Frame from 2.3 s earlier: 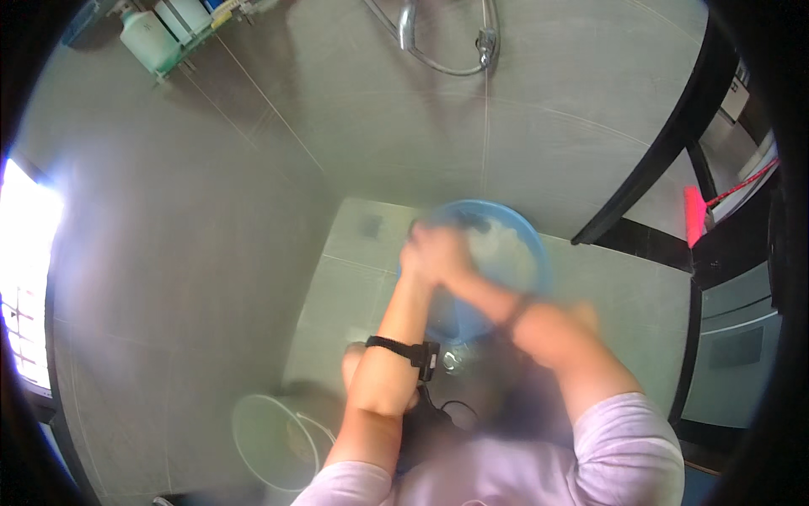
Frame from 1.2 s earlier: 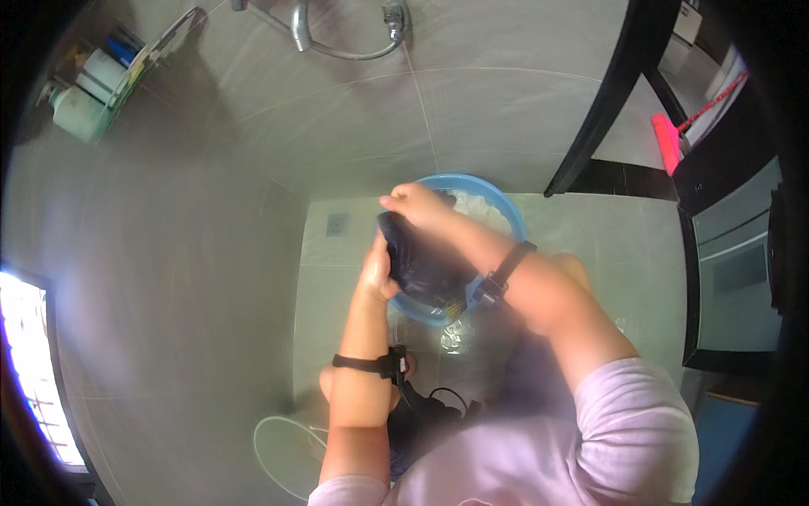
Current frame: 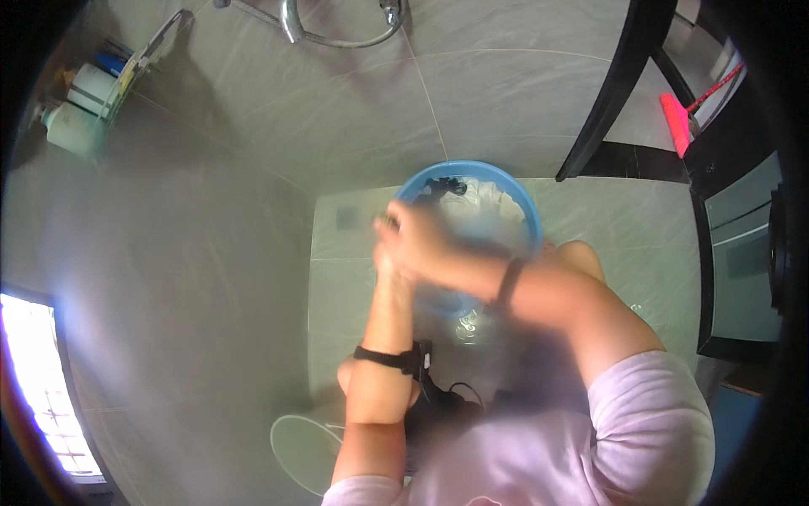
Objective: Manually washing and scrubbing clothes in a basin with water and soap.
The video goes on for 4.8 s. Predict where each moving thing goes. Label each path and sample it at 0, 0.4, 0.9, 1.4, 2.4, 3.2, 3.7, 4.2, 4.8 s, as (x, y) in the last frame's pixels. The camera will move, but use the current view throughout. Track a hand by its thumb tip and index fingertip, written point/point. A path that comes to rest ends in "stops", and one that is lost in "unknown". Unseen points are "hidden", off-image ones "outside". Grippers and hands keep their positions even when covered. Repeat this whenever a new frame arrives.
navy underwear with yellow patterned waistband: (397, 223) (444, 295) (436, 277) (428, 212) (425, 292) (439, 217) (408, 231) (411, 263) (438, 246)
left hand: (390, 222)/(410, 210) (408, 226)/(430, 216) (398, 215)/(400, 220) (408, 243)/(405, 233) (403, 218)/(391, 219) (363, 207)/(378, 202) (372, 220)/(377, 206) (379, 226)/(384, 214) (390, 200)/(409, 197)
right hand: (381, 223)/(397, 227) (402, 211)/(417, 220) (411, 259)/(406, 247) (456, 161)/(433, 158) (396, 271)/(390, 251) (432, 143)/(436, 141) (413, 173)/(406, 163) (354, 248)/(367, 242) (403, 203)/(405, 165)

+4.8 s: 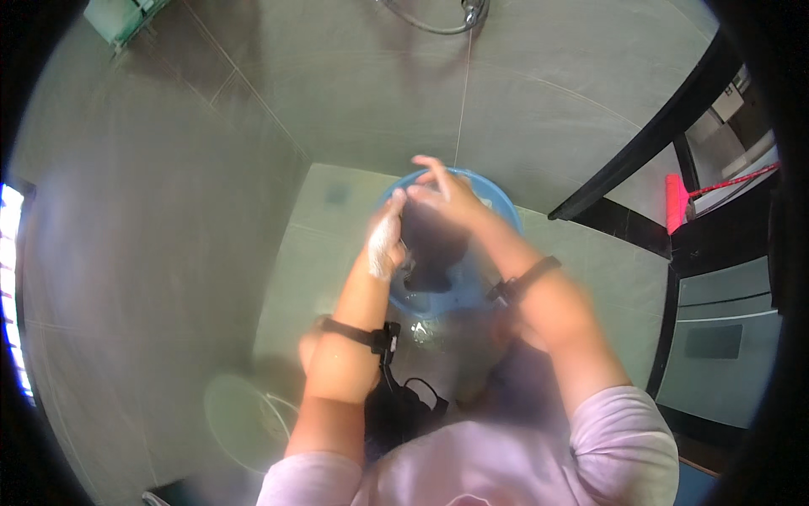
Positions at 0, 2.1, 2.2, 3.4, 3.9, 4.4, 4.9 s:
navy underwear with yellow patterned waistband: (431, 243) (433, 224) (418, 216) (432, 240) (428, 204) (362, 233) (315, 248)
left hand: (398, 187)/(417, 190) (412, 190)/(403, 194) (392, 183)/(385, 188) (437, 209)/(447, 211) (361, 175)/(377, 173) (308, 187)/(336, 184) (273, 220)/(287, 216)
right hand: (411, 194)/(422, 160) (411, 223)/(409, 205) (420, 229)/(422, 218) (433, 161)/(433, 185) (455, 138)/(457, 143) (496, 135)/(489, 136) (366, 203)/(364, 200)

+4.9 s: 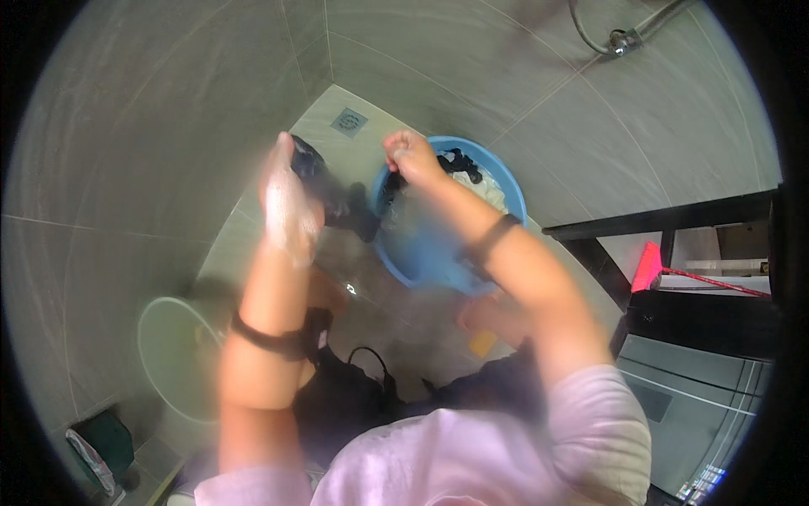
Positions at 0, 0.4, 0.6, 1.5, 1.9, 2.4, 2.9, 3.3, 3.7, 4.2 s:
navy underwear with yellow patterned waistband: (329, 190) (335, 185) (315, 206) (381, 213) (487, 220) (462, 239) (478, 179) (504, 227) (460, 175) (490, 235)
pale gray underwear: hidden hidden hidden (466, 276) (531, 299) stops
left hand: (285, 133)/(303, 134) (300, 137)/(313, 136) (275, 150)/(289, 150) (361, 132)/(361, 132) (497, 156)/(505, 147) (471, 163)/(497, 175) (435, 160)/(451, 159) (508, 170)/(495, 156) (440, 144)/(454, 146) (499, 182)/(511, 183)
right hand: (393, 153)/(390, 148) (418, 217)/(426, 206) (412, 203)/(412, 203) (478, 272)/(477, 263) (502, 232)/(508, 182) (502, 175)/(498, 180) (470, 152)/(463, 170) (505, 202)/(503, 196) (485, 184)/(490, 173) (519, 160)/(517, 173)

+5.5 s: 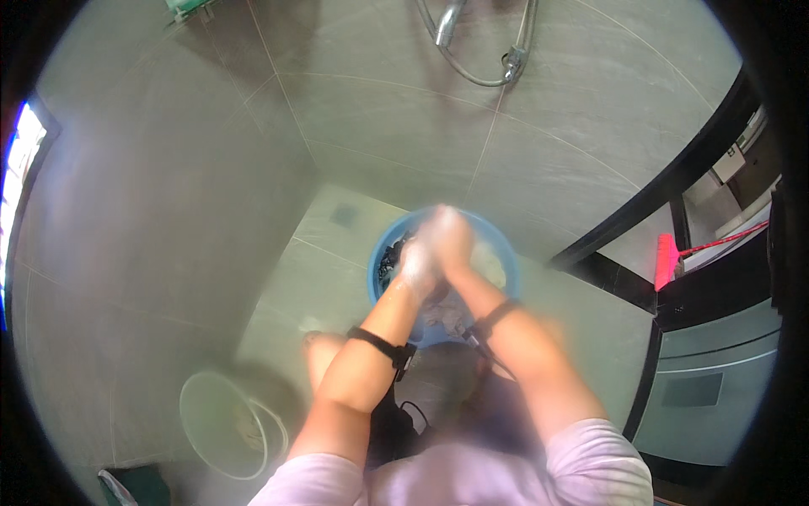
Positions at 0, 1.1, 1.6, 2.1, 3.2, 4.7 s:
navy underwear with yellow patterned waistband: (432, 259) (442, 243) (415, 274) (444, 269) (393, 270) (423, 265)
left hand: (423, 220)/(438, 220) (417, 251)/(413, 238) (398, 228)/(417, 230) (399, 244)/(418, 245) (385, 223)/(399, 224) (412, 235)/(425, 241)
right hand: (431, 207)/(436, 222) (482, 183)/(471, 183) (402, 225)/(407, 237) (416, 217)/(416, 231) (402, 216)/(404, 227) (431, 221)/(436, 237)

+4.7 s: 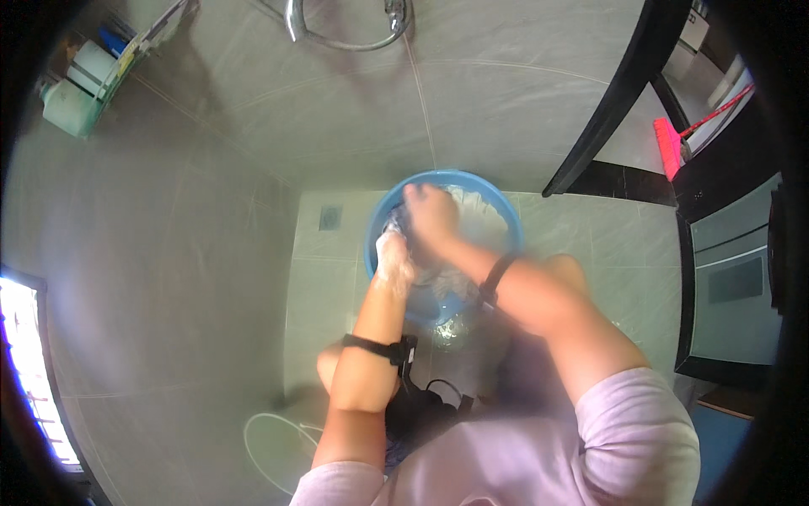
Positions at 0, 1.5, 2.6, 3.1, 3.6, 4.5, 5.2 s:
navy underwear with yellow patterned waistband: (410, 240) (402, 252) (402, 241) (369, 255) (426, 249) (331, 255) (319, 280)
left hand: (389, 214)/(406, 214) (382, 219)/(400, 212) (351, 255)/(358, 242) (371, 265)/(356, 245) (413, 211)/(431, 210) (323, 240)/(334, 222) (300, 264)/(307, 251)
right hand: (396, 196)/(410, 208) (391, 195)/(396, 200) (410, 148)/(402, 157) (332, 246)/(357, 262) (403, 180)/(414, 202) (314, 222)/(330, 227) (404, 232)/(406, 225)

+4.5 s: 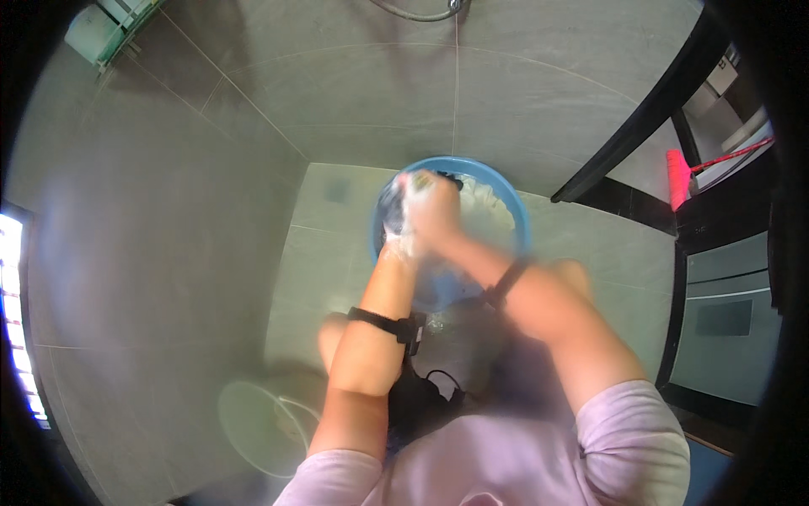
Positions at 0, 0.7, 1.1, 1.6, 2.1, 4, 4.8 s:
navy underwear with yellow patterned waistband: (402, 213) (377, 227) (385, 213) (477, 212) (444, 216) (435, 248) (499, 258)
pale gray underwear: hidden hidden (518, 248) hidden hidden hidden (430, 203)
left hand: (396, 197)/(410, 183) (373, 212)/(380, 203) (373, 183)/(389, 182) (496, 220)/(499, 213) (438, 183)/(467, 178) (443, 206)/(449, 207) (415, 184)/(419, 184)
right hand: (398, 176)/(409, 186) (461, 216)/(465, 209) (506, 250)/(503, 244) (492, 169)/(458, 184) (452, 208)/(454, 190) (429, 201)/(435, 201) (431, 224)/(434, 187)

